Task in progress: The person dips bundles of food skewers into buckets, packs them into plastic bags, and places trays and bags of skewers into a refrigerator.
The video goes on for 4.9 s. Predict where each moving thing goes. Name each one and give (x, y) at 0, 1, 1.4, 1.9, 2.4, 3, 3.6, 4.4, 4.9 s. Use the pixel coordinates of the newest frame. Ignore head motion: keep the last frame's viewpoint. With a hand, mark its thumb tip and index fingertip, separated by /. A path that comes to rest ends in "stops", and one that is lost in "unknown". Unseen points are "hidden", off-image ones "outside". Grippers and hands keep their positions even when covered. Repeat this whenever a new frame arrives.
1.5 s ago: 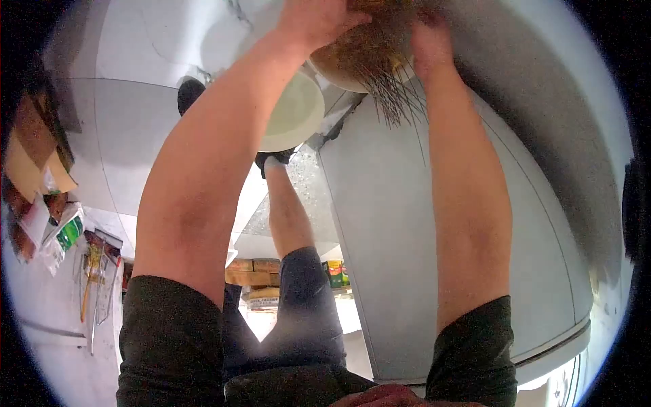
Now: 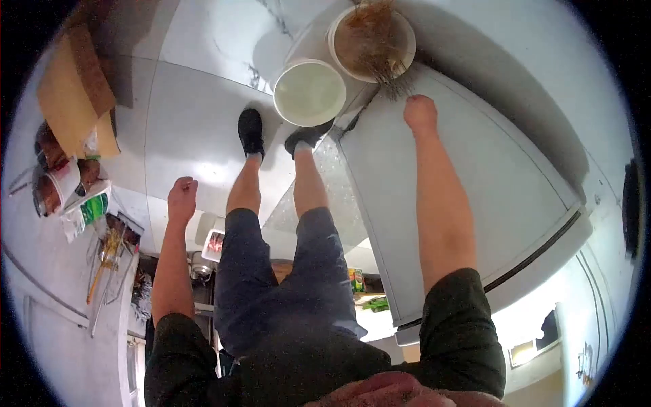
left hand: (193, 184)/(191, 182) (195, 214)/(195, 213) (200, 222)/(199, 222) (174, 199)/(173, 195) (391, 329)/(401, 318) (492, 337)/(506, 339) (477, 322)/(502, 323) (488, 349)/(514, 342) (485, 347)/(490, 346)
right hand: (408, 99)/(410, 103) (429, 63)/(430, 65) (421, 72)/(421, 71) (423, 122)/(429, 119) (426, 380)/(436, 372) (400, 341)/(405, 335) (479, 321)/(495, 319) (486, 320)/(494, 315) (380, 307)/(379, 306)

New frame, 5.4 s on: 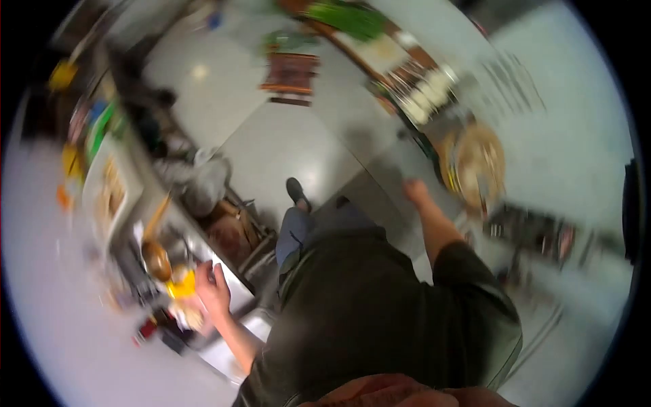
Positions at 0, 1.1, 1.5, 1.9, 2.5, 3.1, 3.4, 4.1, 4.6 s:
small bunch of pale food skewers: (483, 152) (483, 152) (483, 152) (484, 154) (510, 155) (428, 247) (397, 337) (340, 371) (337, 353)
left hand: (217, 266)/(211, 264) (332, 139)/(325, 136) (396, 174)/(389, 174) (436, 183)/(429, 182) (488, 196)/(491, 202) (452, 287)/(454, 280) (419, 347)/(420, 341) (447, 363)/(450, 360) (440, 353)/(444, 349)
right hand: (401, 186)/(406, 189) (484, 213)/(489, 215) (493, 173)/(500, 169) (494, 174)/(494, 174) (509, 178)/(508, 178) (457, 284)/(453, 283) (433, 338)/(430, 336) (349, 375)/(348, 372) (339, 359)/(338, 356)

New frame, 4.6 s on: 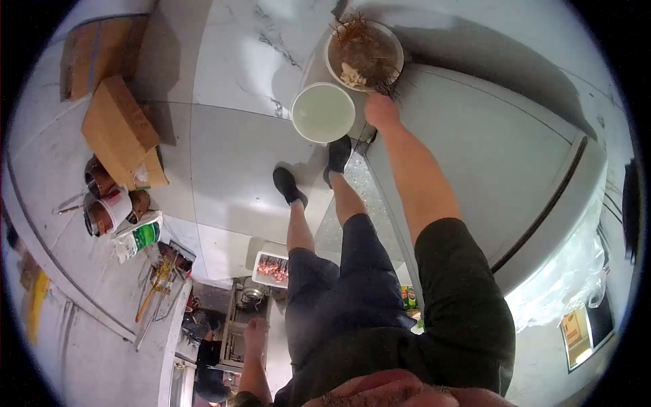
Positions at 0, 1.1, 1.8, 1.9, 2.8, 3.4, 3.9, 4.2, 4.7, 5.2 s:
small bunch of pale food skewers: (355, 77) (363, 65) (345, 58) (341, 56) hidden hidden hidden hidden hidden hidden
left hand: (260, 320)/(263, 323) (273, 314)/(277, 316) (280, 310)/(283, 311) (280, 309)/(284, 311) (259, 312)/(263, 314) (197, 237)/(198, 243) (456, 358)/(468, 356) (509, 320)/(536, 317) (523, 343)/(548, 343) (534, 340)/(539, 334)
right hand: (372, 103)/(372, 102) (398, 67)/(398, 68) (364, 53)/(366, 54) (356, 51)/(358, 51) (357, 59)/(357, 48) (412, 358)/(431, 351) (357, 341)/(353, 341) (434, 327)/(434, 323) (538, 307)/(546, 303) (537, 299)/(536, 292)

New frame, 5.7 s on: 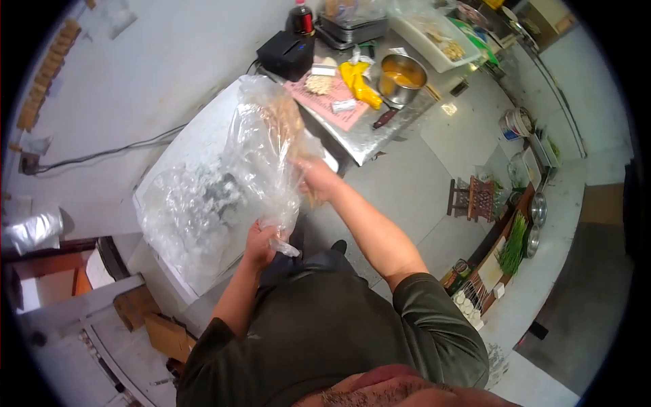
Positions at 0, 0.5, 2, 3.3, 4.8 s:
bundle of meat skewers in a clear bag: (280, 127) (282, 186) (221, 211) (285, 192) (208, 200)
loose clear plastic bag: (188, 214) (188, 214) (168, 234) (196, 198) (210, 226)
left hand: (277, 226)/(280, 215) (327, 230)/(330, 220) (178, 287)/(168, 272) (186, 238)/(187, 236) (210, 252)/(191, 253)
right hand: (292, 160)/(290, 166) (302, 212)/(315, 222) (254, 228)/(263, 217) (325, 226)/(335, 217) (239, 235)/(241, 222)

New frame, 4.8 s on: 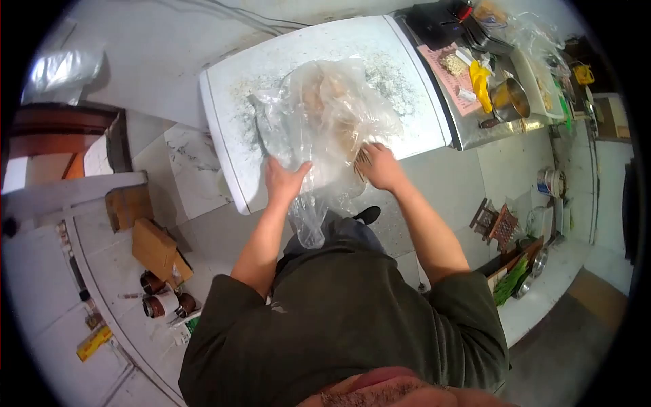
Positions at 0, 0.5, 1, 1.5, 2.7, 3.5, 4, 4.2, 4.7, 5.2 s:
bundle of meat skewers in a clear bag: (334, 107) (336, 103) (518, 198) (531, 263) (577, 195) (579, 125) (582, 124) (584, 119) (582, 112) (583, 95)
loose clear plastic bag: (295, 137) (331, 132) (513, 200) (531, 263) (575, 195) (578, 128) (582, 127) (583, 122) (582, 115) (582, 97)
left hand: (306, 164)/(273, 157) (340, 118)/(354, 128) (501, 209)/(498, 199) (531, 268)/(535, 253) (572, 165)/(571, 158) (573, 121)/(570, 113) (542, 89)/(534, 75) (540, 93)/(533, 79) (543, 87)/(535, 78) (542, 82)/(532, 72)
right hand: (362, 159)/(364, 146) (347, 137)/(354, 145) (494, 225)/(502, 210) (525, 260)/(525, 256) (575, 200)/(571, 197) (578, 140)/(576, 136) (582, 140)/(581, 136) (583, 136)/(583, 132) (583, 132)/(582, 126) (583, 113)/(581, 107)

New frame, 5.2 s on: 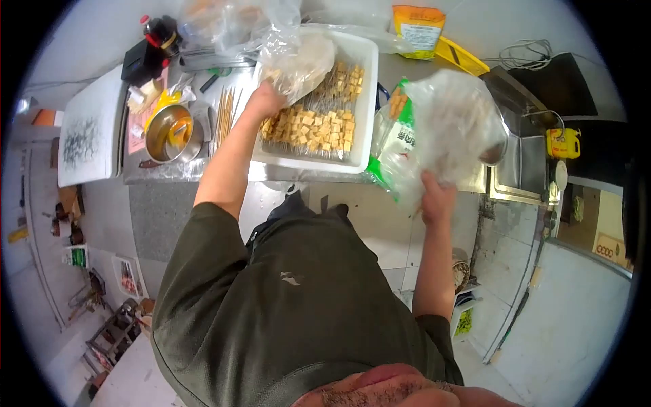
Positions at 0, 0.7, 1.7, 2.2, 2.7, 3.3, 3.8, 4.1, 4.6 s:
bundle of meat skewers in a clear bag: (453, 127) (324, 89) hidden hidden hidden hidden hidden hidden hidden
loose clear plastic bag: (446, 132) (324, 89) hidden hidden hidden hidden hidden hidden hidden
left hand: (284, 98)/(270, 83) (205, 211)/(200, 208) (109, 290)/(112, 290) (137, 290)/(137, 291) (48, 258)/(50, 258) (54, 208)/(54, 209) (37, 102)/(38, 102) (38, 88)/(39, 89) (27, 123)/(28, 124)
right hand: (425, 173)/(435, 158) (332, 120)/(344, 122) (69, 176)/(69, 161) (41, 190)/(42, 183) (57, 171)/(60, 164) (51, 122)/(54, 121) (61, 87)/(63, 87) (69, 75)/(70, 76) (38, 92)/(40, 89)

